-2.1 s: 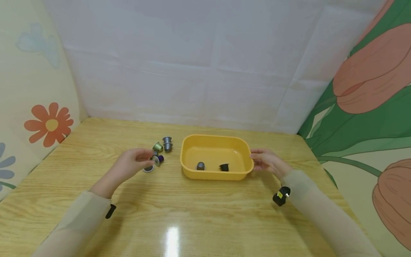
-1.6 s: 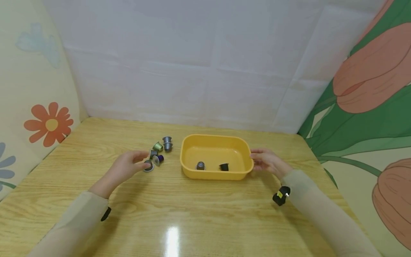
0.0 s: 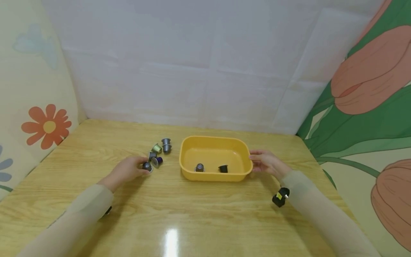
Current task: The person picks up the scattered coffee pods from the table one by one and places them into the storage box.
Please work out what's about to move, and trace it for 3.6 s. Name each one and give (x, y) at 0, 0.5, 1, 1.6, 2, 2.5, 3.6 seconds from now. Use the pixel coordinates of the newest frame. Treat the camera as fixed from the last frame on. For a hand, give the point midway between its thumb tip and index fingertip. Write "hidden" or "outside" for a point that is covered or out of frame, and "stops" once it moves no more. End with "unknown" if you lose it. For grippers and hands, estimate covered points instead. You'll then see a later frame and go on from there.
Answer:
dark gray coffee pod: (147, 167) (148, 167) (148, 166) (152, 160) (157, 156) (162, 154) (172, 149)
left hand: (143, 166) (144, 166) (144, 166) (149, 160) (154, 156) (158, 153) (169, 149)

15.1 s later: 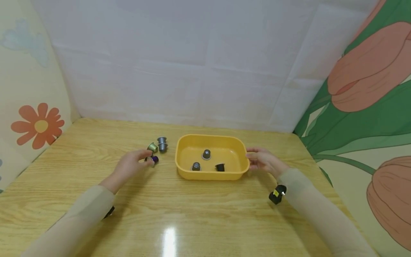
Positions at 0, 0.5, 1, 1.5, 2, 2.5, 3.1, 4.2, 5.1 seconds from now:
purple coffee pod: (154, 160) (156, 159) (158, 159) (162, 161) (160, 161) (158, 161) (155, 158) (166, 149) (179, 143)
left hand: (147, 157) (149, 157) (152, 160) (156, 159) (157, 161) (155, 162) (152, 158) (162, 148) (174, 143)

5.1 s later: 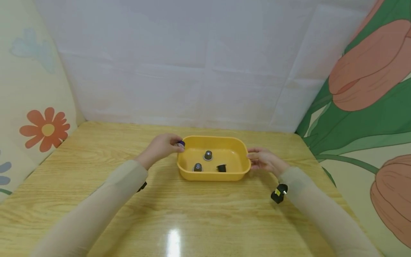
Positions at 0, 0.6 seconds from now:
left hand: (176, 144) (184, 141)

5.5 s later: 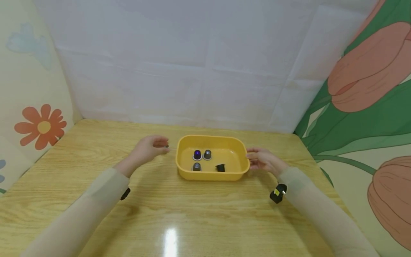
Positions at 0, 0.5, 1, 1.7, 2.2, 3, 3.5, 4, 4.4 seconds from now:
left hand: (162, 144) (156, 144) (149, 149) (143, 150) (141, 152) (143, 153) (143, 154) (142, 156) (140, 158)

